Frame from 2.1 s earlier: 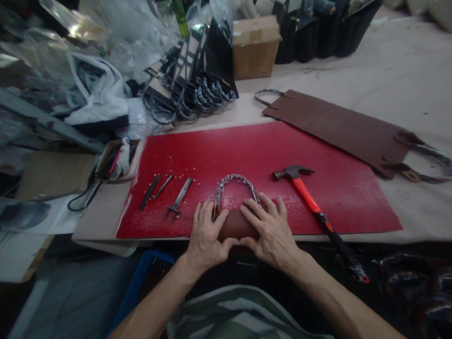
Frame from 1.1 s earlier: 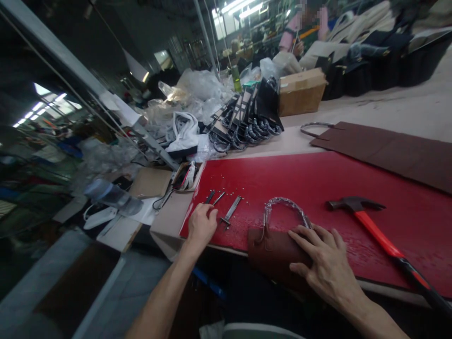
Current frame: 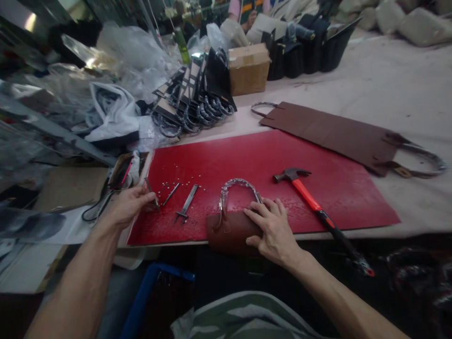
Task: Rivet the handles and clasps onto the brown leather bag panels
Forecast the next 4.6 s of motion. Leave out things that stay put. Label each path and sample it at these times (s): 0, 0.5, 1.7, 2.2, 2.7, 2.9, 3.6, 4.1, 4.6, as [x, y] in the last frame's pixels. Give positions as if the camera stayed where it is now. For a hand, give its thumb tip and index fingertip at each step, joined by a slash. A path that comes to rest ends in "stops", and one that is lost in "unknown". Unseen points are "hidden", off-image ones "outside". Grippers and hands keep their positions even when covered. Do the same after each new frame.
flat dark metal pronged punch: [152, 193] [225, 217] [226, 222] [223, 220] [224, 221] [222, 220] [223, 226] [227, 227] [228, 226]
left hand: [159, 196]/[154, 197] [228, 221]/[225, 216] [229, 225]/[225, 218] [225, 221]/[217, 216] [226, 222]/[218, 215] [225, 220]/[216, 216] [226, 229]/[224, 220] [232, 230]/[233, 224] [233, 229]/[233, 222]

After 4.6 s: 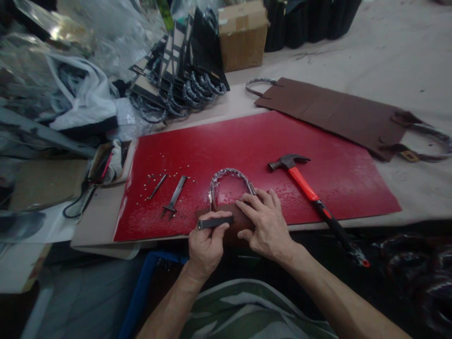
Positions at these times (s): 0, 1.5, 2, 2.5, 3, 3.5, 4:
left hand: [223, 223]/[224, 216] [227, 224]/[230, 219] [230, 222]/[234, 217] [226, 225]/[228, 220] [222, 226]/[221, 221] [225, 225]/[226, 219] [227, 224]/[230, 218]

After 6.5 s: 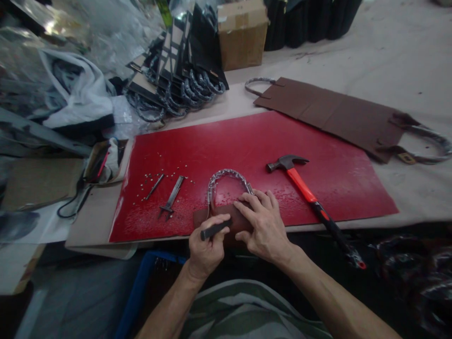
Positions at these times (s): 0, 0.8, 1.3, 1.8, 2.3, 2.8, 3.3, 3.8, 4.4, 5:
flat dark metal pronged punch: [215, 229] [222, 222] [232, 222] [233, 218] [236, 216] [236, 217] [236, 216] [207, 219] [216, 222] [216, 222]
claw hammer with orange and black handle: [312, 202] [312, 202] [312, 202] [317, 208] [424, 284] [341, 306] [268, 202] stops
left hand: [223, 225]/[225, 221] [229, 222]/[232, 216] [235, 222]/[240, 217] [236, 221]/[239, 217] [237, 221]/[241, 218] [237, 220]/[241, 218] [237, 221]/[241, 218] [216, 220]/[217, 213] [222, 223]/[225, 215] [223, 224]/[224, 217]
right hand: [239, 231]/[235, 204] [238, 232]/[233, 206] [255, 222]/[252, 199] [314, 216]/[315, 211] [366, 258]/[361, 271] [360, 304]/[364, 312] [256, 210]/[261, 207] stops

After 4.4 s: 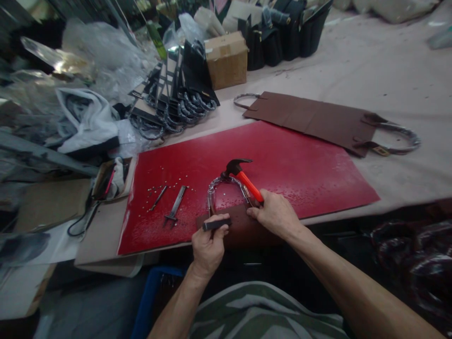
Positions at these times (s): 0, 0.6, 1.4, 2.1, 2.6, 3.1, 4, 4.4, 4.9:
flat dark metal pronged punch: [217, 224] [217, 224] [221, 222] [226, 220] [227, 219] [228, 216] [219, 224] [176, 203] [161, 174]
claw hammer with orange and black handle: [263, 201] [264, 201] [264, 201] [306, 218] [330, 244] hidden [261, 203] [261, 200] [265, 199]
left hand: [223, 225]/[225, 217] [224, 225]/[224, 219] [226, 222]/[229, 218] [229, 221]/[232, 218] [230, 221]/[233, 217] [230, 221]/[233, 218] [226, 224]/[227, 218] [188, 206]/[186, 202] [163, 183]/[163, 183]
right hand: [252, 210]/[259, 206] [252, 209]/[259, 206] [252, 206]/[259, 206] [293, 213]/[300, 229] [312, 236]/[329, 257] [373, 260]/[353, 266] [253, 209]/[256, 205] [252, 208]/[257, 205] [253, 203]/[258, 204]

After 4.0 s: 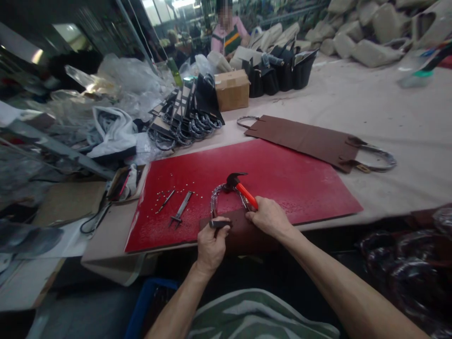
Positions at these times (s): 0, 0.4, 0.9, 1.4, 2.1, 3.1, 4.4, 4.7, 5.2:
flat dark metal pronged punch: [220, 224] [184, 204] [171, 180] [171, 189] stops
claw hammer with orange and black handle: [258, 208] [258, 206] [262, 205] [262, 205] [260, 207] [259, 208] hidden [306, 212] [290, 198]
thin round metal hole punch: [167, 201] [167, 201] [168, 197] [169, 194] [202, 206] [225, 216] [232, 219] stops
left hand: [226, 225]/[227, 220] [194, 207]/[192, 204] [172, 187]/[171, 188] [168, 198]/[167, 199] [206, 203]/[204, 200] [224, 216]/[227, 215] [232, 220]/[237, 217] stops

